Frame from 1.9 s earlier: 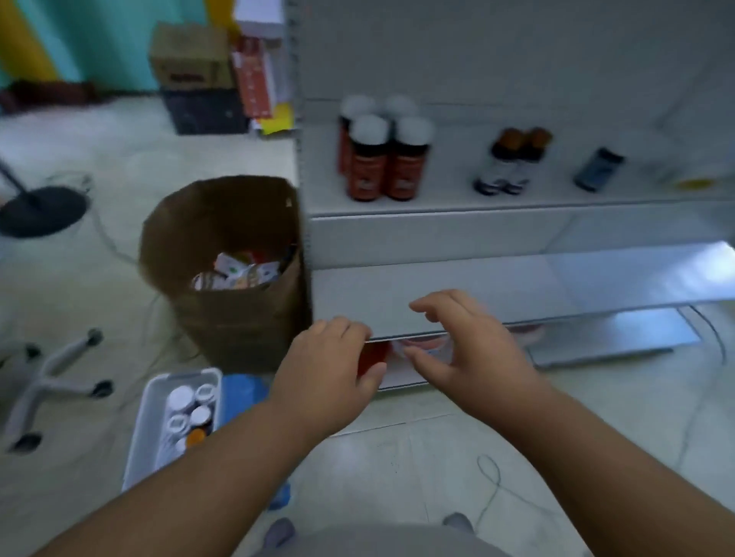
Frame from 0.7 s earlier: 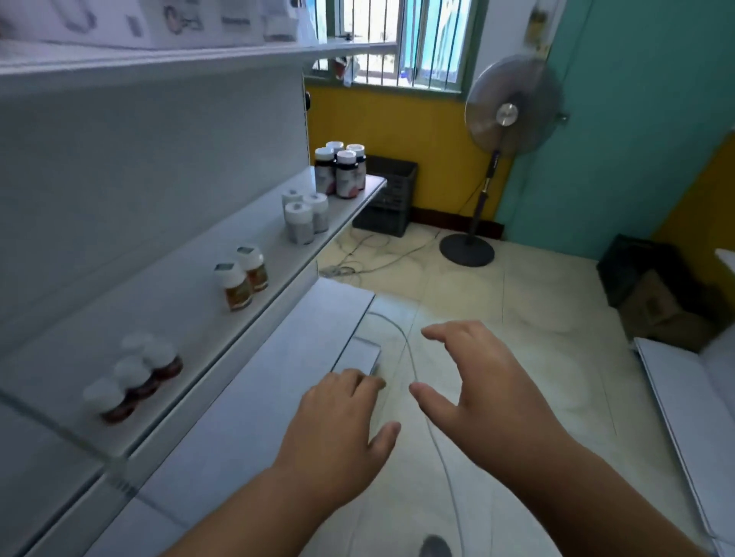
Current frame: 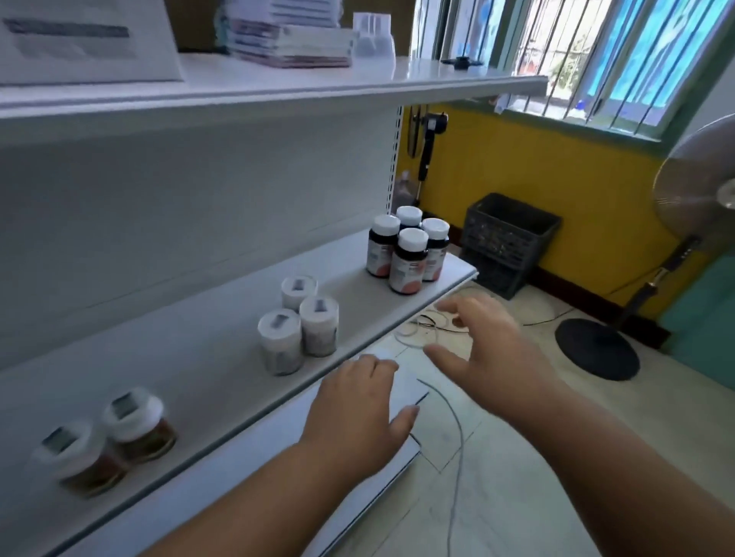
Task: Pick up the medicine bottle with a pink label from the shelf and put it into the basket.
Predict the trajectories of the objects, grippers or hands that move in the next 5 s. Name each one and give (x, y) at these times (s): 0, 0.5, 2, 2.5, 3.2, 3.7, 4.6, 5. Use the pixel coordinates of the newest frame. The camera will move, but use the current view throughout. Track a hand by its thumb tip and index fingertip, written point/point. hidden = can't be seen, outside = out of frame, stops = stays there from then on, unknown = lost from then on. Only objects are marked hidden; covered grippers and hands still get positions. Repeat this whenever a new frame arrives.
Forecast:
dark medicine bottle with pink label and white cap: (408, 262) (408, 262) (471, 243) (486, 242) (480, 246) (482, 244) (434, 253) (438, 250)
left hand: (418, 397)/(399, 353) (419, 312)/(383, 286) (491, 262)/(464, 260) (481, 263)/(479, 253) (454, 265)/(483, 264) (457, 270)/(470, 265) (437, 301)/(383, 286) (444, 301)/(384, 285)
right hand: (423, 349)/(429, 305) (419, 253)/(410, 226) (469, 206)/(453, 212) (481, 203)/(464, 209) (475, 205)/(465, 210) (479, 210)/(460, 210) (424, 244)/(410, 234) (431, 246)/(414, 227)

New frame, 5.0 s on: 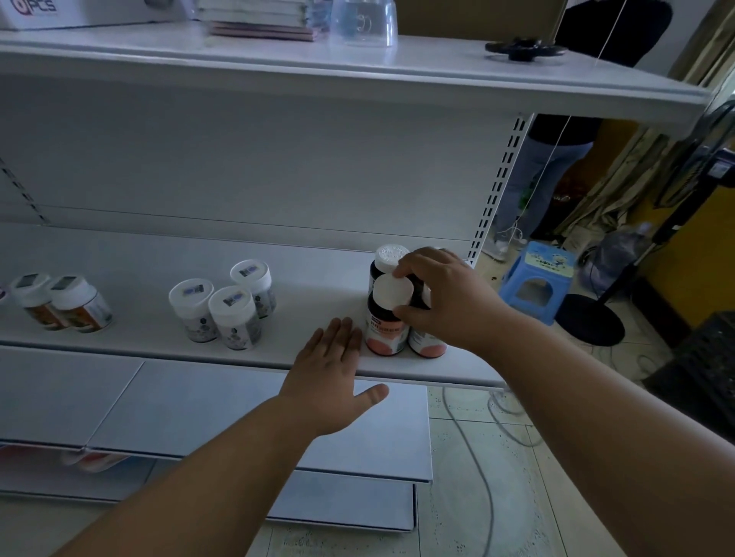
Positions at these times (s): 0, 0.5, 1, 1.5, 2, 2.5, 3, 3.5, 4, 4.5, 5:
dark medicine bottle with pink label and white cap: (427, 335) (430, 318) (430, 340) (421, 343) (391, 351) (402, 360) (420, 371) (409, 371) (430, 362) (434, 321) (420, 337)
left hand: (388, 385)/(359, 323) (387, 389)/(357, 325) (420, 394)/(400, 334) (423, 402)/(411, 347) (405, 399)/(396, 354) (376, 374)/(410, 371) (398, 384)/(415, 361) (397, 385)/(412, 361) (413, 394)/(403, 345) (384, 395)/(354, 326) (388, 403)/(357, 329)
right hand: (399, 308)/(397, 275) (432, 309)/(439, 288) (452, 303)/(455, 283) (433, 282)/(435, 275) (414, 284)/(415, 281) (436, 291)/(415, 287) (434, 295)/(429, 282) (434, 310)/(432, 292) (441, 332)/(437, 304) (437, 311)/(433, 287) (396, 280)/(399, 254)

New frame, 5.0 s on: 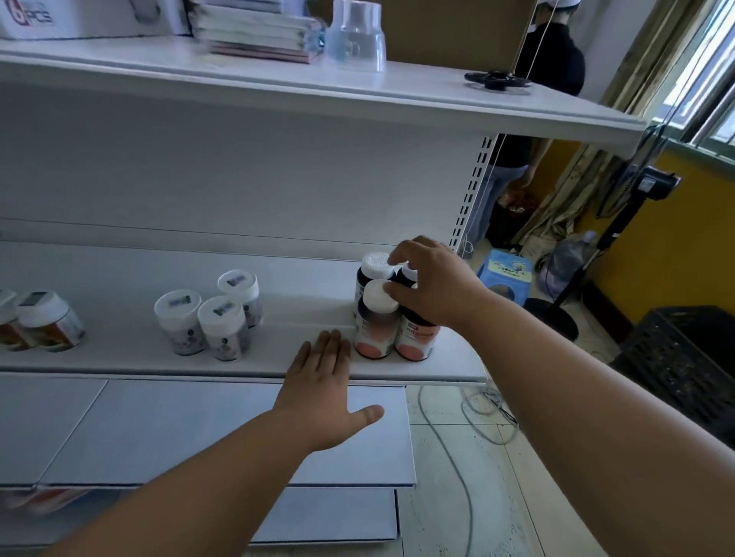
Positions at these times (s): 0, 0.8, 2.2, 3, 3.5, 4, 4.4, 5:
dark medicine bottle with pink label and white cap: (373, 276) (361, 255) (377, 323) (382, 325) (363, 319) (356, 323) (349, 323) (104, 472)
left hand: (381, 404)/(346, 335) (379, 400)/(345, 333) (383, 389)/(372, 359) (363, 357)/(383, 352) (338, 352)/(377, 344) (338, 356)/(361, 340) (330, 360)/(345, 336) (153, 519)/(106, 468)
right hand: (386, 284)/(388, 260) (369, 241)/(374, 223) (371, 265)/(375, 257) (382, 274)/(380, 257) (383, 264)/(371, 257) (369, 308)/(372, 256) (353, 326)/(360, 263) (72, 482)/(64, 418)

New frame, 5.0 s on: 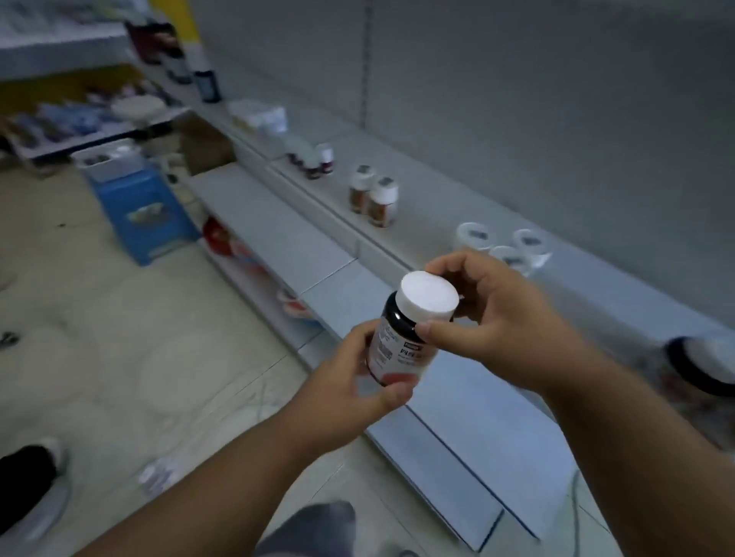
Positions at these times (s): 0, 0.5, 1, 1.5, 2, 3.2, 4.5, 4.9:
dark medicine bottle with pink label and white cap: (410, 332) (100, 223) (46, 139) (2, 74) (14, 47) (87, 138) (5, 34) hidden
left hand: (410, 386)/(398, 327) (160, 280)/(135, 235) (98, 182)/(75, 159) (40, 111)/(18, 102) (43, 80)/(27, 68) (100, 151)/(97, 151) (71, 70)/(90, 67) (73, 111)/(97, 107)
right hand: (417, 329)/(420, 280) (128, 238)/(128, 197) (55, 154)/(45, 125) (9, 86)/(3, 67) (24, 59)/(17, 44) (96, 150)/(100, 145) (58, 53)/(71, 44) (48, 89)/(62, 77)

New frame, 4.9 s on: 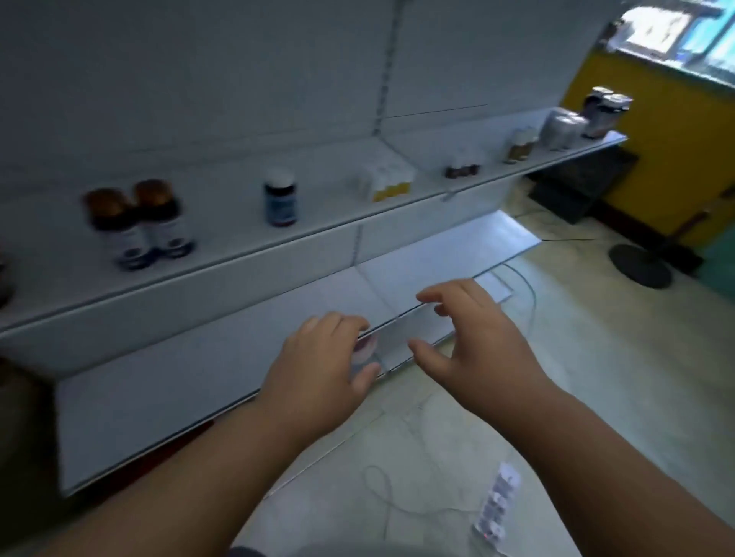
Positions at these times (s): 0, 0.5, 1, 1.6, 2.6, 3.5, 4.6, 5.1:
dark medicine bottle with pink label and white cap: (595, 101) (595, 101) (595, 101) (595, 101) (597, 96) (659, 74) (629, 110) (636, 106)
left hand: (378, 364)/(367, 327) (547, 241)/(543, 219) (655, 210)/(649, 194) (654, 146)/(646, 134) (619, 115)/(601, 101) (605, 138)/(577, 125) (650, 120)/(623, 118) (654, 106)/(630, 119)
right hand: (410, 345)/(414, 301) (591, 215)/(606, 189) (693, 189)/(707, 172) (671, 118)/(675, 106) (600, 89)/(595, 83) (665, 70)/(667, 58) (644, 87)/(623, 90) (651, 83)/(629, 86)

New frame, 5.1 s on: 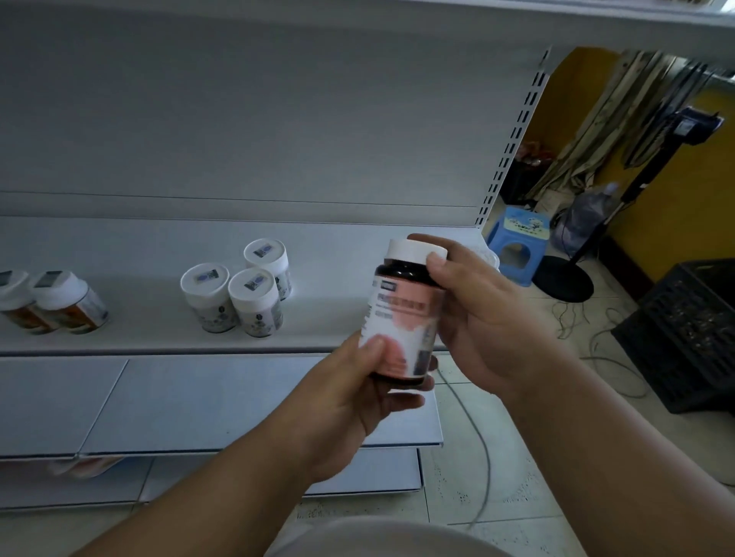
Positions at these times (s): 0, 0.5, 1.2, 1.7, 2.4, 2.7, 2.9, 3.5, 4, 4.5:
dark medicine bottle with pink label and white cap: (403, 312) (392, 320) (442, 300) (431, 326) (418, 346) (209, 476) outside outside outside outside
left hand: (396, 344)/(417, 336) (359, 323)/(430, 353) (389, 312)/(424, 309) (380, 329)/(443, 329) (386, 377)/(376, 352) (265, 510)/(198, 486) outside outside outside outside
right hand: (428, 265)/(403, 248) (438, 271)/(397, 250) (455, 323)/(439, 268) (450, 331)/(416, 280) (448, 383)/(410, 303) (224, 541)/(179, 431) outside unknown

